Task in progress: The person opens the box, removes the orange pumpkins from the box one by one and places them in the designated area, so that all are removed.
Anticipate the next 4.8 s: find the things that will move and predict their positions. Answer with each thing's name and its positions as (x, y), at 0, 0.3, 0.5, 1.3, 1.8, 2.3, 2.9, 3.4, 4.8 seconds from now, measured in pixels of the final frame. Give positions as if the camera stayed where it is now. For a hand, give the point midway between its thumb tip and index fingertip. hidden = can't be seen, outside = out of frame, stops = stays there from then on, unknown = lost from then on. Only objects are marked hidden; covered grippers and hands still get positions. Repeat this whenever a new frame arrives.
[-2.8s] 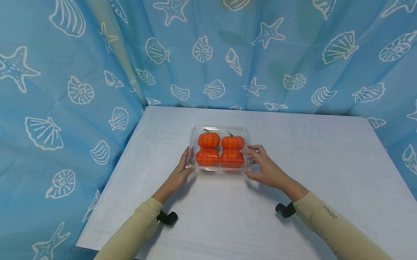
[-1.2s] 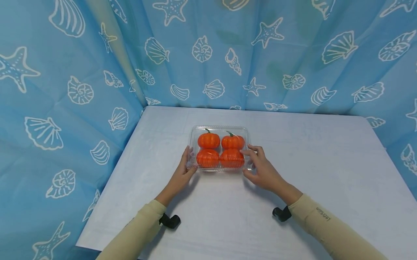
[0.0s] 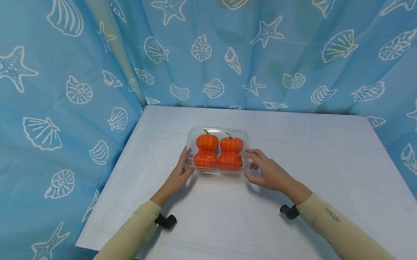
right hand: (244, 163) (246, 164) (246, 163) (251, 138) (253, 123) (252, 112) (252, 103) (252, 105) (247, 128)

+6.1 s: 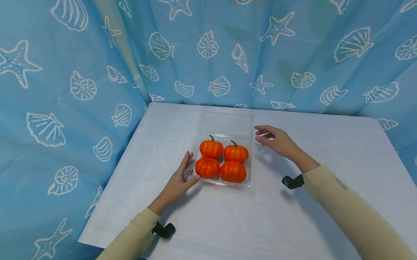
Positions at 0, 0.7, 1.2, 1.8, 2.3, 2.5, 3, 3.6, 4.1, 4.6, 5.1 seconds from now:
small orange pumpkin: (236, 153) (236, 153) (235, 153) (235, 153) (234, 154) (233, 154) (233, 154) (235, 152) (239, 147) (242, 146) (247, 145)
right hand: (257, 133) (241, 148) (237, 151) (237, 152) (236, 152) (235, 151) (236, 152) (238, 150) (242, 147) (246, 146) (251, 145)

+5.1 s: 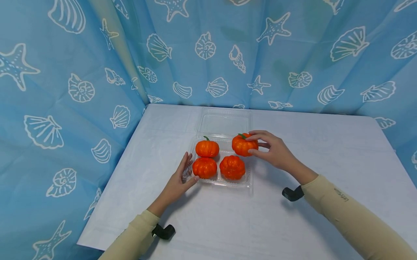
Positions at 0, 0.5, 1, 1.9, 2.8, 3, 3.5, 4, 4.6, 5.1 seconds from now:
small orange pumpkin: (245, 145) (252, 143) (263, 143) (276, 145) stops
right hand: (249, 145) (256, 143) (268, 143) (280, 146) (279, 146) (279, 146) (279, 146) (276, 145) (264, 146) (253, 150)

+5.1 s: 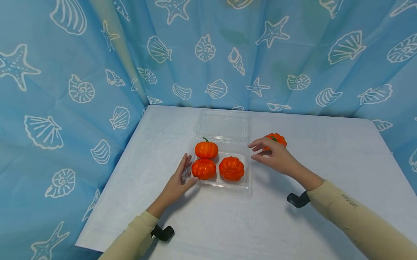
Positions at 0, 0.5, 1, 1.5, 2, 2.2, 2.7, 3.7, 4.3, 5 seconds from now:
small orange pumpkin: (231, 168) (231, 168) (231, 168) (230, 164) (229, 159) (229, 161) stops
right hand: (252, 151) (240, 157) (234, 158) (232, 158) (230, 158) (229, 158) (230, 162) (228, 165) stops

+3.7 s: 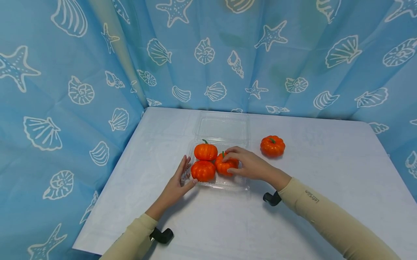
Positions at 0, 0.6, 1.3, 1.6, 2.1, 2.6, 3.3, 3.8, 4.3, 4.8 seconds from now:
small orange pumpkin: (227, 165) (226, 164) (226, 164) (228, 161) (232, 158) (237, 156) (248, 153) (263, 151) (280, 152) (298, 151)
right hand: (227, 167) (228, 166) (229, 167) (231, 166) (236, 162) (241, 160) (253, 157) (267, 156) (282, 155) (299, 154)

